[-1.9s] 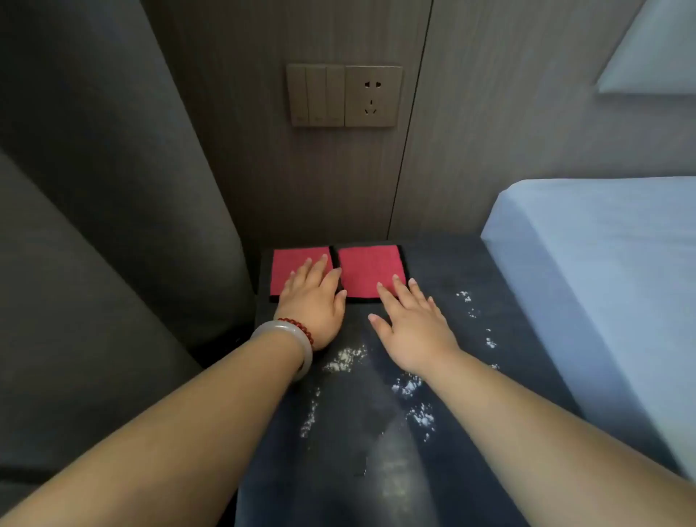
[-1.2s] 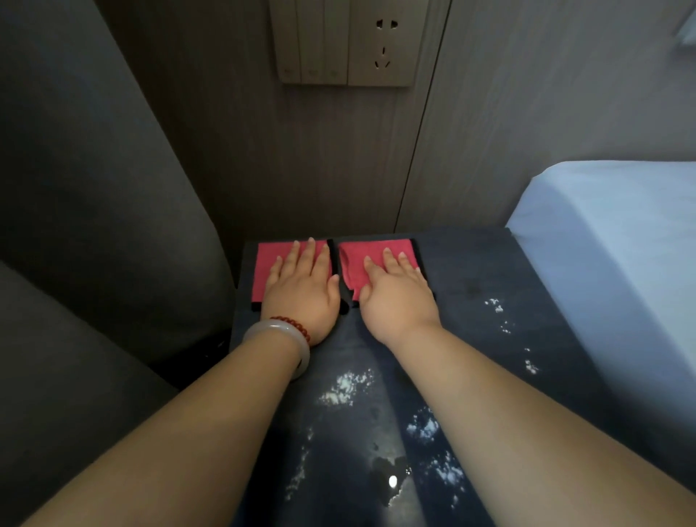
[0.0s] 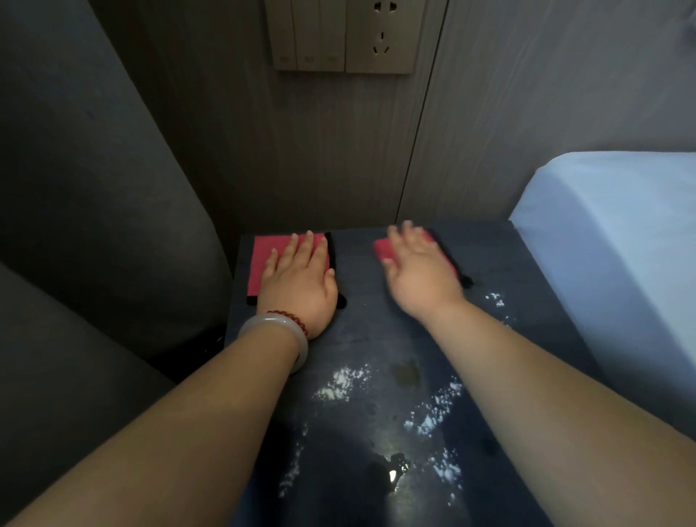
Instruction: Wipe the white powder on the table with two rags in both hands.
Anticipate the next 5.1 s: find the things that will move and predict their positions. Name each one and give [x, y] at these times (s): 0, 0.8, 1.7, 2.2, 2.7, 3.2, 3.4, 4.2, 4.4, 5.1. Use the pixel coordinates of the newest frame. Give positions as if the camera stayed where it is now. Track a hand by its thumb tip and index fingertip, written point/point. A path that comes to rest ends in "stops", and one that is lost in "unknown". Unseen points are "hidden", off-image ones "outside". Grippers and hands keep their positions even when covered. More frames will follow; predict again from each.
pink rag with black trim: [418, 262] [448, 261] [441, 266] [415, 262] [403, 286] [427, 306] [481, 305] [472, 327] [433, 333] [459, 341]
left hand: [329, 264]/[320, 230] [327, 264]/[320, 230] [326, 265]/[320, 231] [327, 265]/[320, 231] [327, 264]/[320, 231] [327, 265]/[321, 232] [327, 265]/[321, 232] [327, 265]/[321, 232] [326, 265]/[320, 231] [326, 269]/[320, 246]
right hand: [391, 255]/[398, 222] [420, 246]/[431, 221] [404, 253]/[419, 225] [382, 252]/[391, 222] [366, 286]/[365, 251] [395, 304]/[392, 269] [445, 289]/[453, 258] [438, 319]/[437, 282] [395, 329]/[396, 289] [440, 341]/[432, 302]

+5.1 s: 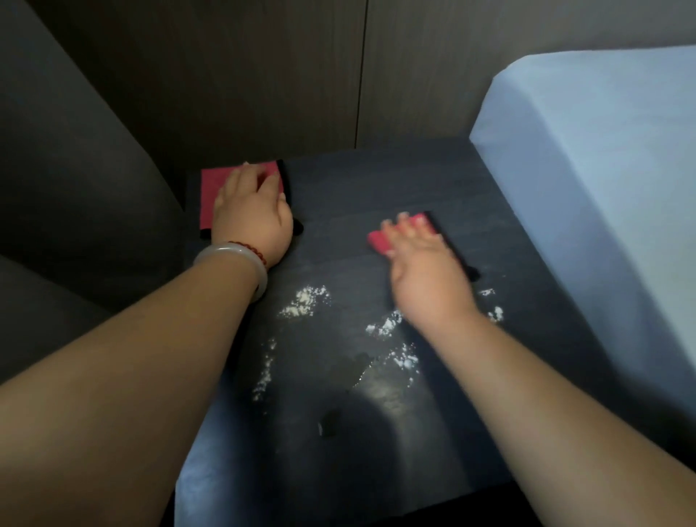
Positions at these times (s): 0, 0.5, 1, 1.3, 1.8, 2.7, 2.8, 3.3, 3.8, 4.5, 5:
pink rag with black trim: [415, 252] [425, 289] [439, 284] [480, 287] [433, 290] [477, 251] [483, 291] [436, 171] [480, 236] [464, 170] [480, 240]
left hand: [280, 196]/[273, 175] [276, 251]/[276, 218] [277, 248]/[281, 218] [279, 246]/[281, 218] [278, 246]/[280, 217] [277, 247]/[280, 219] [278, 246]/[281, 218] [280, 246]/[280, 217] [288, 244]/[282, 221] [396, 222]/[393, 192] [395, 221]/[393, 191]
right hand: [398, 255]/[389, 219] [407, 297]/[391, 265] [426, 284]/[410, 246] [457, 289]/[448, 245] [419, 305]/[401, 255] [448, 245]/[459, 213] [450, 283]/[463, 246] [403, 164]/[414, 144] [447, 229]/[449, 199] [437, 163]/[440, 141] [449, 229]/[458, 198]

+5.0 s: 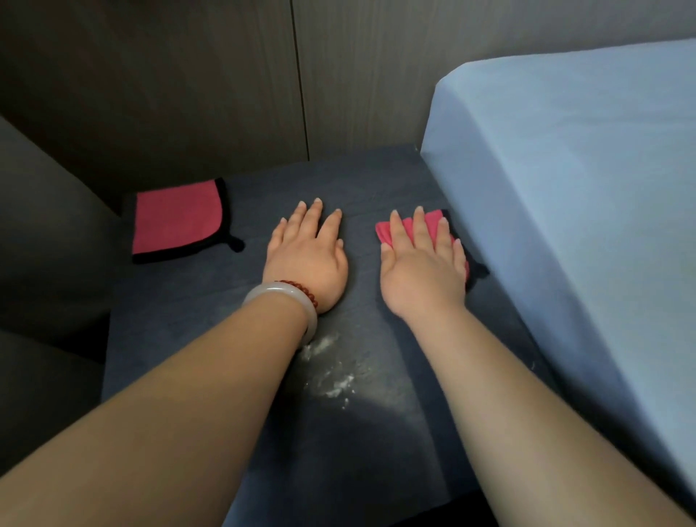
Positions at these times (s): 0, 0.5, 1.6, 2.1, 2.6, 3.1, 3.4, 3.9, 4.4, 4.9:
pink rag with black trim: [423, 250] [417, 200] [441, 232] [447, 231] [450, 270] [470, 302] [484, 348] [451, 376] [469, 368] [491, 349]
left hand: [335, 235]/[335, 204] [336, 235]/[335, 204] [336, 234]/[335, 203] [335, 234]/[334, 206] [333, 235]/[333, 207] [336, 236]/[333, 209] [339, 267]/[339, 237] [337, 406]/[336, 355] [309, 425]/[289, 364] [309, 425]/[283, 365]
right hand: [390, 240]/[400, 207] [384, 195]/[392, 168] [407, 229]/[411, 199] [413, 225]/[417, 197] [416, 270]/[418, 235] [435, 302]/[432, 263] [444, 352]/[443, 303] [417, 383]/[412, 331] [432, 373]/[428, 324] [455, 350]/[459, 304]

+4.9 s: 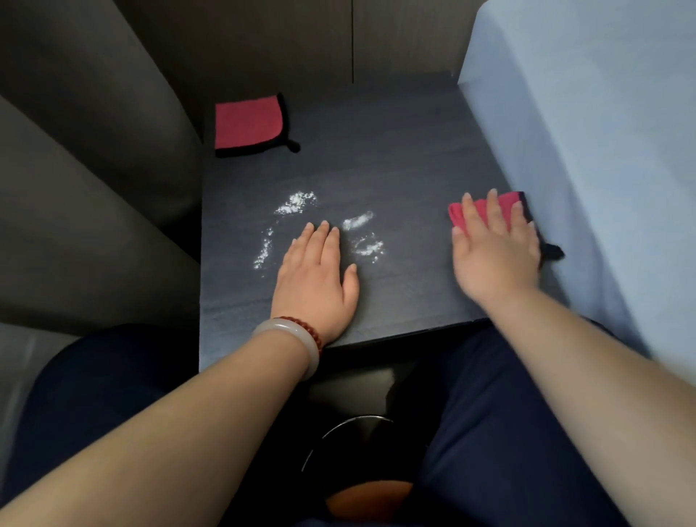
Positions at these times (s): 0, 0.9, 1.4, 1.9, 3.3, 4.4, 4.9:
pink rag with black trim: [495, 230] [398, 274] [386, 251] [387, 262] [378, 250] [358, 189] [337, 169]
left hand: [348, 264]/[330, 230] [321, 273]/[314, 239] [321, 275]/[314, 241] [321, 275]/[314, 239] [318, 277]/[314, 242] [270, 171]/[257, 137] [271, 170]/[256, 136]
right hand: [465, 228]/[473, 198] [369, 289]/[371, 252] [359, 256]/[362, 219] [358, 272]/[356, 234] [351, 259]/[353, 221] [333, 190]/[336, 158] [313, 167]/[315, 138]

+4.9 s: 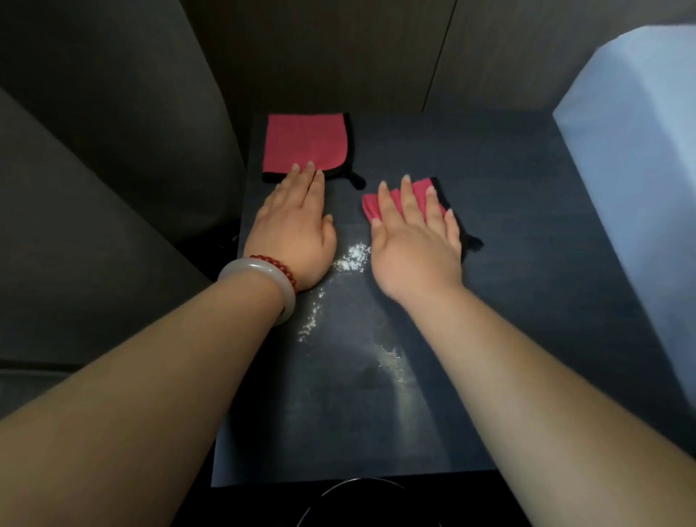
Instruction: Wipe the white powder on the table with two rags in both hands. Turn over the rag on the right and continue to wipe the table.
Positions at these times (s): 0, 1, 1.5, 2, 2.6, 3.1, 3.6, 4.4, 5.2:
pink rag with black trim: [309, 146] [309, 146] [309, 146] [309, 146] [309, 146] [309, 146] [309, 146] [333, 146] [412, 75]
pink rag with black trim: [410, 221] [407, 155] [410, 236] [407, 267] [372, 322] [348, 295] [327, 278] stops
left hand: [328, 210]/[315, 163] [326, 211]/[314, 163] [320, 210]/[313, 167] [319, 206]/[312, 168] [313, 244]/[307, 203] [390, 300]/[374, 244] [364, 282]/[355, 232] stops
right hand: [382, 215]/[387, 177] [380, 152]/[383, 120] [379, 240]/[374, 199] [374, 276]/[373, 229] [392, 289]/[400, 227] [458, 266]/[468, 226] [336, 169]/[316, 137] [355, 161]/[346, 122] [461, 30]/[444, 33]

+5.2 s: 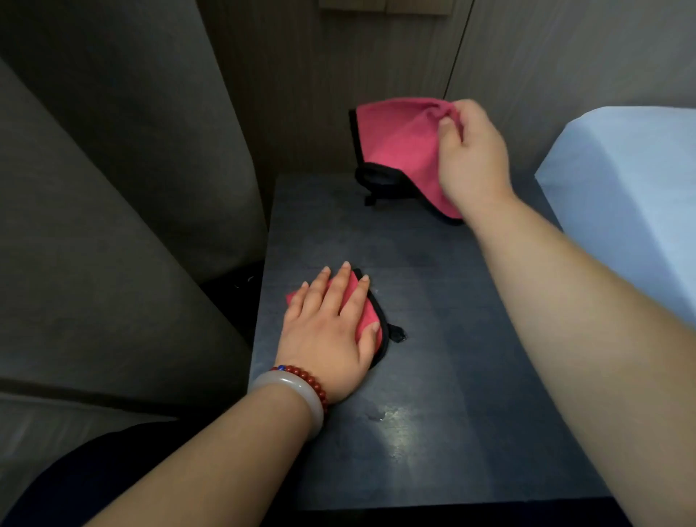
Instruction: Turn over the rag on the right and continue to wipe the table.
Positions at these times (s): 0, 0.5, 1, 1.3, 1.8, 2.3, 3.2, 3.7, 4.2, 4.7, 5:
pink rag with black trim: [411, 152] [447, 228] [446, 221] stops
pink rag with black trim: [340, 316] [339, 316] [330, 290] [325, 265] [302, 195] [322, 193] [341, 229] [340, 283] [327, 318] [306, 309] [337, 408]
left hand: [372, 321]/[362, 276] [373, 321]/[364, 274] [364, 288]/[354, 247] [375, 275]/[361, 238] [335, 200]/[328, 171] [360, 198]/[356, 171] [385, 241]/[382, 208] [380, 297]/[380, 255] [373, 333]/[374, 286] [353, 320]/[346, 277] [387, 430]/[390, 368]
right hand: [448, 121]/[435, 121] [392, 226]/[405, 199] [396, 241]/[417, 208] [399, 239]/[417, 206] [405, 228]/[418, 197] [406, 224]/[417, 195] [414, 216]/[417, 195] [416, 222]/[417, 197] [420, 287]/[426, 250] [434, 298]/[437, 269] [430, 325]/[441, 285]

